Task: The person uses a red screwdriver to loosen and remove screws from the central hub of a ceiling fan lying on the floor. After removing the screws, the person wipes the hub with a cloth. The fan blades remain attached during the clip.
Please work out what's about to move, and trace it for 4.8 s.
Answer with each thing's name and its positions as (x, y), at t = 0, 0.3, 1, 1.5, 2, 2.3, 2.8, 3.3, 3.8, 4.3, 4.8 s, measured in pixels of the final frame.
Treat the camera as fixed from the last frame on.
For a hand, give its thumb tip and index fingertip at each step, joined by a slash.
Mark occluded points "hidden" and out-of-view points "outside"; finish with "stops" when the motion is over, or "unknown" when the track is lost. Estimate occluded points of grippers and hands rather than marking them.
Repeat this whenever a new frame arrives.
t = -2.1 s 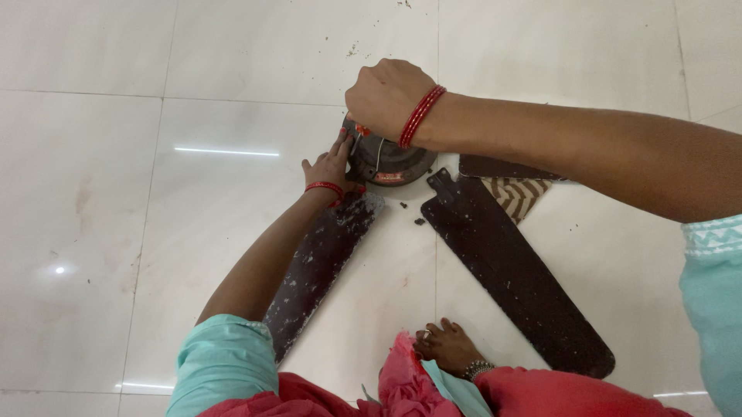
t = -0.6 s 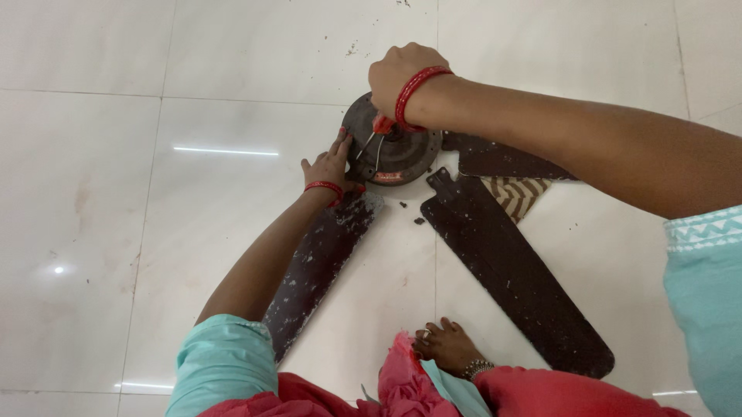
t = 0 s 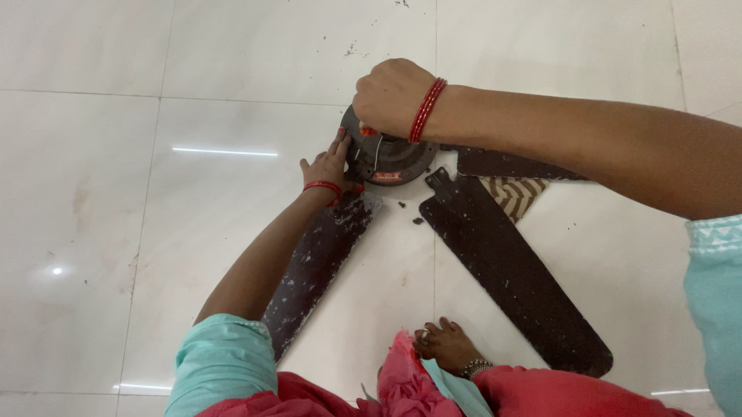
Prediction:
left hand: (360, 195)/(348, 137) (360, 194)/(347, 137) (361, 192)/(345, 161) (360, 194)/(348, 139) stops
right hand: (369, 125)/(392, 109) (360, 131)/(372, 117) (369, 155)/(367, 141) (374, 130)/(369, 140) (393, 130)/(401, 131) (360, 129)/(336, 116) (372, 114)/(385, 94) (377, 136)/(360, 120) (379, 111)/(370, 95) (389, 125)/(412, 110) (378, 119)/(401, 99)

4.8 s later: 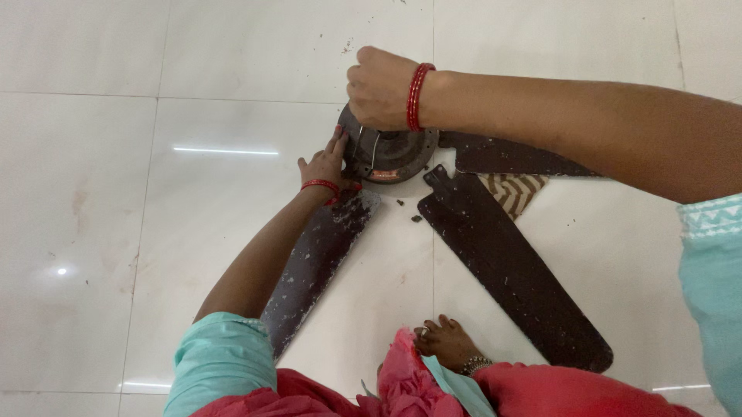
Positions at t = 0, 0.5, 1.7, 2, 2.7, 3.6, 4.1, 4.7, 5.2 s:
red-handled screwdriver: (361, 130) (354, 144) (357, 140) (358, 140) hidden hidden (369, 74) (363, 84) (364, 99)
left hand: (359, 193)/(346, 134) (355, 191)/(347, 134) (358, 190)/(345, 153) (360, 192)/(347, 131) (360, 192)/(345, 138) (358, 189)/(345, 143) (361, 191)/(347, 136) (360, 188)/(343, 158) (361, 188)/(343, 159)
right hand: (375, 116)/(398, 96) (382, 124)/(384, 106) (372, 134)/(376, 117) (394, 127)/(395, 106) (377, 123)/(377, 105) (376, 130)/(381, 114) (380, 131)/(380, 112) (367, 126)/(350, 110) (372, 155)/(362, 129)

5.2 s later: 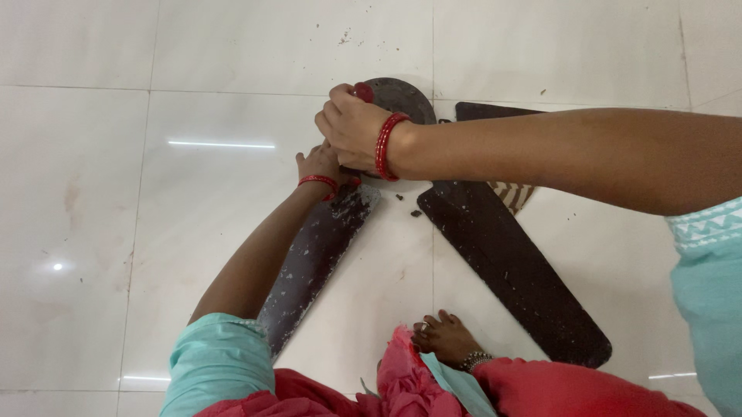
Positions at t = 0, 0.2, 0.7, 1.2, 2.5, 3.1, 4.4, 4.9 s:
red-handled screwdriver: (363, 93) (373, 93) hidden hidden (424, 133) (498, 189) (502, 200) (502, 200)
fan blade with heavily chipped paint: (308, 262) (308, 262) (308, 262) (308, 262) (308, 262) (282, 290) (281, 275) (279, 277)
left hand: (359, 183)/(341, 153) (359, 185)/(340, 149) (358, 187)/(342, 127) (356, 185)/(342, 130) (348, 163)/(343, 127) (360, 176)/(351, 147) (359, 175)/(350, 150) (357, 180)/(349, 155)
right hand: (371, 150)/(360, 123) (382, 148)/(367, 122) (370, 135)/(381, 127) (361, 123)/(352, 107) (406, 111)/(418, 116) (482, 192)/(492, 191) (404, 153)/(403, 150) (407, 222)/(409, 219)

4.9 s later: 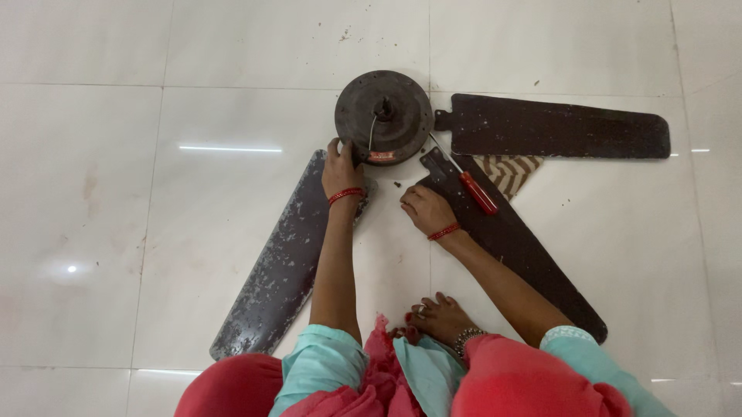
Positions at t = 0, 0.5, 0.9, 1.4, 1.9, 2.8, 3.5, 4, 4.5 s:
fan blade with heavily chipped paint: (282, 257) (274, 279) (274, 280) (276, 269) stops
beige and brown striped cloth: (508, 171) (508, 171) (508, 171) (509, 164) (505, 157) (520, 140) (389, 92) (381, 79) (401, 95)
left hand: (356, 167)/(348, 142) (340, 185)/(335, 173) (348, 184)/(334, 152) (384, 181)/(371, 136) (395, 160)/(352, 108) (391, 154)/(351, 104) (382, 151)/(353, 98) (384, 151)/(352, 96) (360, 136)/(356, 91)
right hand: (404, 207)/(406, 204) (464, 191)/(461, 174) (502, 183)/(500, 168) (505, 173)/(508, 169) (512, 161)/(511, 158) (531, 142)/(525, 141) (395, 108)/(386, 84) (388, 83)/(383, 68) (386, 126)/(401, 97)

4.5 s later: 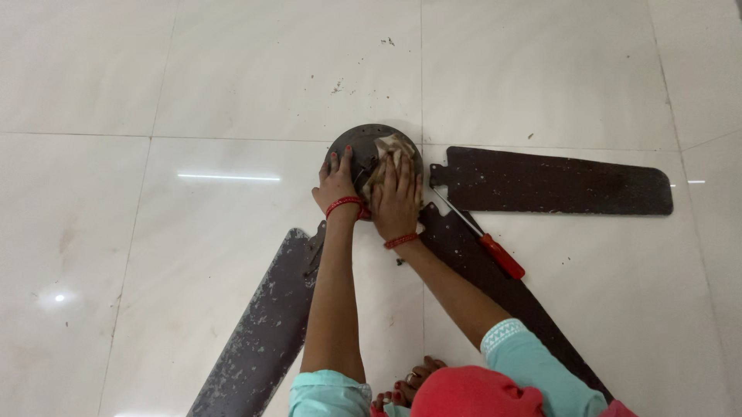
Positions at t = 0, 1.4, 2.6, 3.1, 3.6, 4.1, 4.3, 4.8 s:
beige and brown striped cloth: (391, 160) (384, 190) (380, 153) (389, 149) (398, 145) (405, 155) (398, 136) (415, 167)
left hand: (351, 191)/(347, 147) (362, 210)/(353, 147) (378, 220)/(350, 147) (395, 215)/(352, 156) (398, 217)/(353, 158) (384, 218)/(355, 153) (393, 206)/(347, 153) (393, 209)/(352, 156)
right hand: (377, 184)/(393, 156) (391, 200)/(393, 173) (383, 154)/(382, 138) (400, 206)/(385, 184) (382, 165)/(373, 141) (390, 181)/(380, 158) (385, 158)/(372, 134) (398, 182)/(391, 158)

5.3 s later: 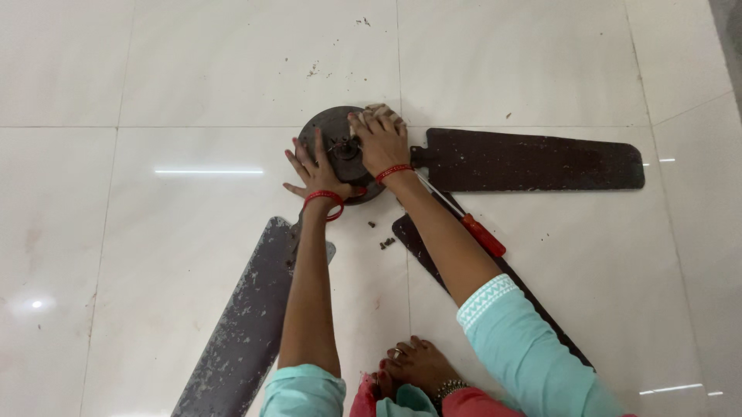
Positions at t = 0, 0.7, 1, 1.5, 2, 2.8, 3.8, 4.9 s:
beige and brown striped cloth: (383, 119) (390, 142) (385, 124) (389, 152) (386, 124) (365, 114) (381, 127) (393, 143)
left hand: (365, 193)/(318, 137) (374, 187)/(322, 142) (369, 190)/(325, 135) (381, 181)/(325, 146) (369, 183)/(327, 135) (370, 183)/(315, 137) (365, 186)/(334, 130) (373, 184)/(325, 130)
right hand: (369, 142)/(353, 117) (376, 163)/(362, 136) (367, 138)/(355, 115) (381, 168)/(368, 147) (366, 141)/(357, 117) (347, 132)/(334, 116) (364, 142)/(362, 116) (369, 150)/(378, 126)

